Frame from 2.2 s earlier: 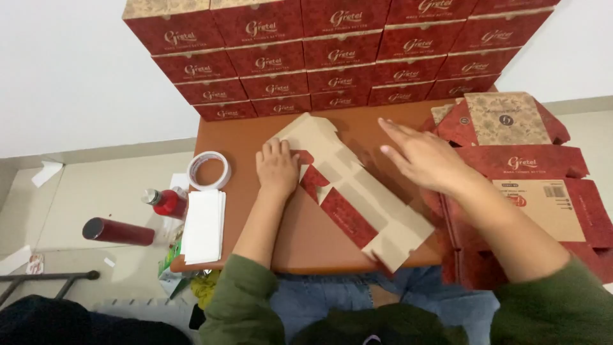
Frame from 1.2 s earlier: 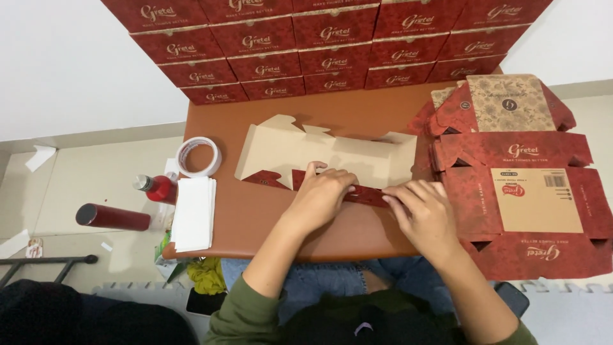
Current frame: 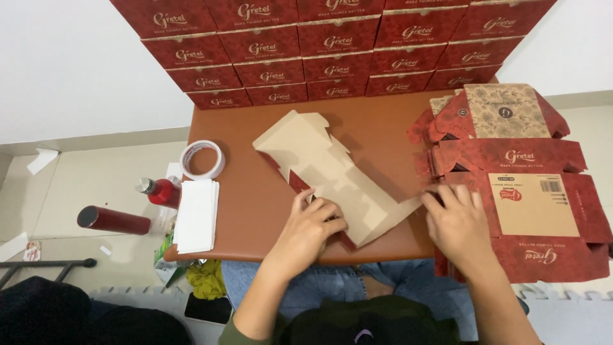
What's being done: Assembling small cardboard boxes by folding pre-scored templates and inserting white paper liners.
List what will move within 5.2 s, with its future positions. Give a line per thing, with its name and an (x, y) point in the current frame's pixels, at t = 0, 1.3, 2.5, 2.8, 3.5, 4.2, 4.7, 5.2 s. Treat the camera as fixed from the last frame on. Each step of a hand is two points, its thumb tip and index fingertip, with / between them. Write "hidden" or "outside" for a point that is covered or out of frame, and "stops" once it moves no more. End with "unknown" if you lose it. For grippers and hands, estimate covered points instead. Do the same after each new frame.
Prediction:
red cardboard box with floral tan lid: (330, 180) (311, 195) (324, 206) (324, 204) (323, 200) (322, 191) (330, 194) (345, 190)
left hand: (338, 222)/(342, 230) (299, 277)/(299, 273) (277, 265)/(272, 264) (285, 264)/(279, 267) (299, 251)/(293, 254) (330, 249)/(321, 252) (306, 252)/(292, 227) (317, 237)/(316, 209)
right hand: (433, 207)/(423, 201) (321, 237)/(328, 233) (307, 246)/(307, 246) (308, 249)/(308, 248) (361, 224)/(357, 221) (346, 238)/(334, 227) (371, 212)/(359, 197) (349, 258)/(348, 240)

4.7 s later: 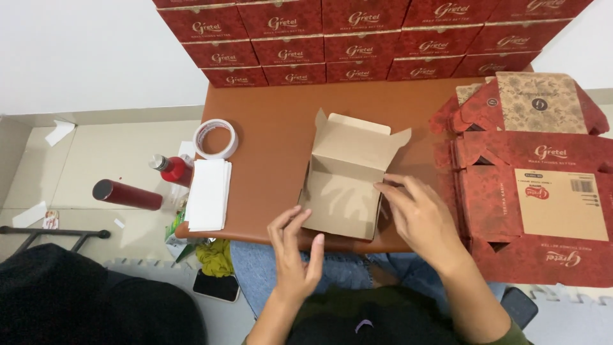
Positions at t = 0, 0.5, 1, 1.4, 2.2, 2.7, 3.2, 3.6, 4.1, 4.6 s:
red cardboard box with floral tan lid: (349, 180) (365, 177) (370, 180) (375, 179) (374, 180) (366, 179) (364, 177) (364, 178) (367, 176) (377, 160)
white paper liner: hidden hidden hidden hidden hidden (199, 179) (203, 190) (206, 190) (198, 192) (349, 215)
left hand: (320, 238)/(308, 212) (333, 223)/(333, 195) (324, 195)/(331, 195) (330, 200)/(335, 201) (371, 257)/(372, 219) (210, 186)/(208, 176) (191, 168)/(188, 165) (200, 172)/(192, 163) (185, 169)/(186, 159) (314, 215)/(306, 198)
right hand: (390, 201)/(378, 185) (364, 246)/(365, 228) (382, 237)/(381, 229) (384, 231)/(385, 222) (388, 252)/(380, 223) (364, 241)/(355, 226) (367, 237)/(357, 219) (364, 235)/(353, 218) (364, 237)/(357, 218) (364, 236)/(371, 178)

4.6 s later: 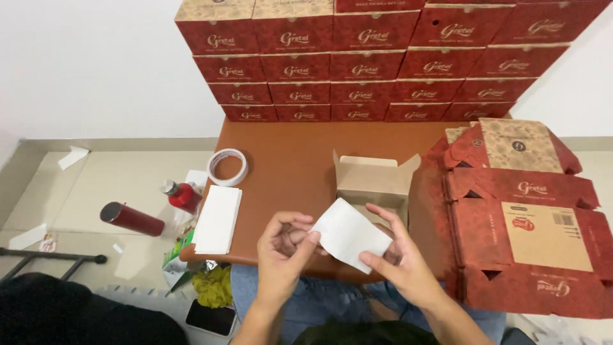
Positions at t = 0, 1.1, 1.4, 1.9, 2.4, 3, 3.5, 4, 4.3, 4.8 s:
red cardboard box with floral tan lid: (374, 190) (367, 201) (368, 202) (371, 208) (370, 210) (372, 220) (371, 223) (372, 219) stops
white paper liner: (351, 235) (368, 223) (368, 221) (370, 222) (370, 222) hidden hidden hidden hidden hidden
left hand: (316, 237)/(309, 221) (351, 208)/(353, 210) (342, 213)/(341, 217) (352, 186)/(348, 185) (324, 201)/(321, 180) (335, 240)/(329, 204) (338, 246)/(326, 207) (328, 248)/(331, 209) (329, 243)/(333, 206) (325, 237)/(332, 198)
right hand: (362, 260)/(368, 206) (379, 210)/(377, 217) (384, 213)/(384, 216) (415, 164)/(425, 144) (416, 206)/(421, 182) (416, 238)/(410, 200) (416, 251)/(404, 208) (417, 231)/(410, 198) (417, 248)/(407, 209) (409, 232)/(403, 196)

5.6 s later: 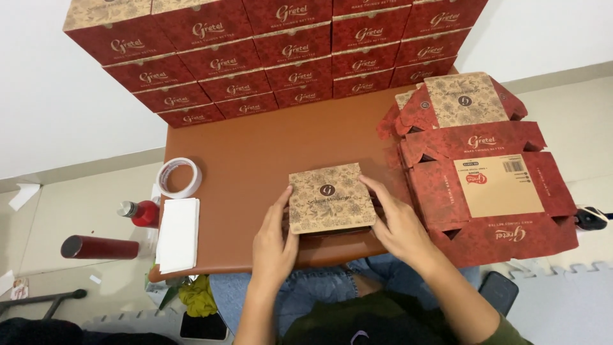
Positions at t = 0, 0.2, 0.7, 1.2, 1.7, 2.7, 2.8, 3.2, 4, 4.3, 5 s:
red cardboard box with floral tan lid: (330, 200) (331, 201) (332, 199) (331, 199) (334, 199) outside outside outside stops
left hand: (294, 225)/(288, 191) (296, 244)/(286, 198) (300, 235)/(298, 227) (297, 233)/(296, 229) (302, 239)/(283, 214) (112, 6)/outside outside outside (298, 169)/(282, 147) (330, 218)/(317, 193) (336, 226)/(328, 203)
right hand: (379, 220)/(363, 177) (378, 225)/(370, 184) (372, 231)/(368, 219) (372, 234)/(366, 223) (375, 240)/(369, 226) outside outside outside (320, 163)/(307, 126) (343, 218)/(344, 187) (353, 223)/(351, 204)

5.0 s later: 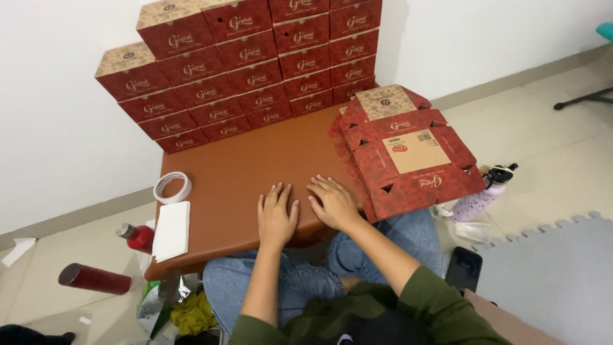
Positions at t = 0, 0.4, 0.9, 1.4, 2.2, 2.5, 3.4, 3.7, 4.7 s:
flat red cardboard box template: (407, 142) (407, 142) (400, 138) (405, 139) (409, 141) (407, 126) (299, 196) (302, 179) (293, 175)
left hand: (297, 201)/(290, 187) (317, 194)/(307, 176) (383, 211)/(359, 157) (387, 211)/(363, 155) (386, 213)/(363, 157) (384, 213)/(360, 158) (276, 254)/(277, 245) (254, 236)/(262, 239) (263, 213)/(257, 203)
right hand: (310, 199)/(308, 186) (327, 215)/(323, 211) (396, 204)/(393, 182) (396, 195)/(393, 179) (409, 196)/(409, 168) (441, 160)/(429, 134) (339, 222)/(341, 197) (345, 221)/(344, 202) (298, 224)/(305, 194)

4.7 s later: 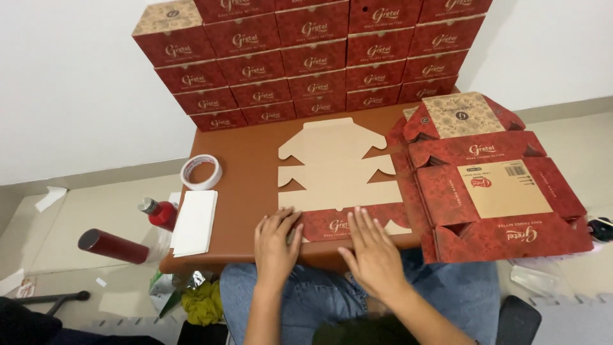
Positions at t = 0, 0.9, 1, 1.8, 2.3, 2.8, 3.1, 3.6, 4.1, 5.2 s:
flat red cardboard box template: (340, 184) (342, 184) (339, 186) (339, 217) (334, 212) (339, 209) (337, 210) (341, 210) (336, 211) (329, 192)
left hand: (302, 227)/(297, 213) (290, 231)/(288, 217) (295, 233)/(289, 207) (279, 239)/(270, 239) (287, 225)/(279, 211) (277, 230)/(282, 210) (280, 233)/(283, 211) (281, 236)/(283, 212) (316, 260)/(289, 206) (336, 214)/(319, 186)
right hand: (339, 247)/(353, 213) (327, 248)/(335, 213) (356, 235)/(374, 203) (397, 230)/(410, 201) (360, 225)/(362, 199) (311, 245)/(310, 211) (375, 233)/(380, 202) (292, 246)/(286, 218) (375, 214)/(375, 190) (346, 216)/(364, 191)

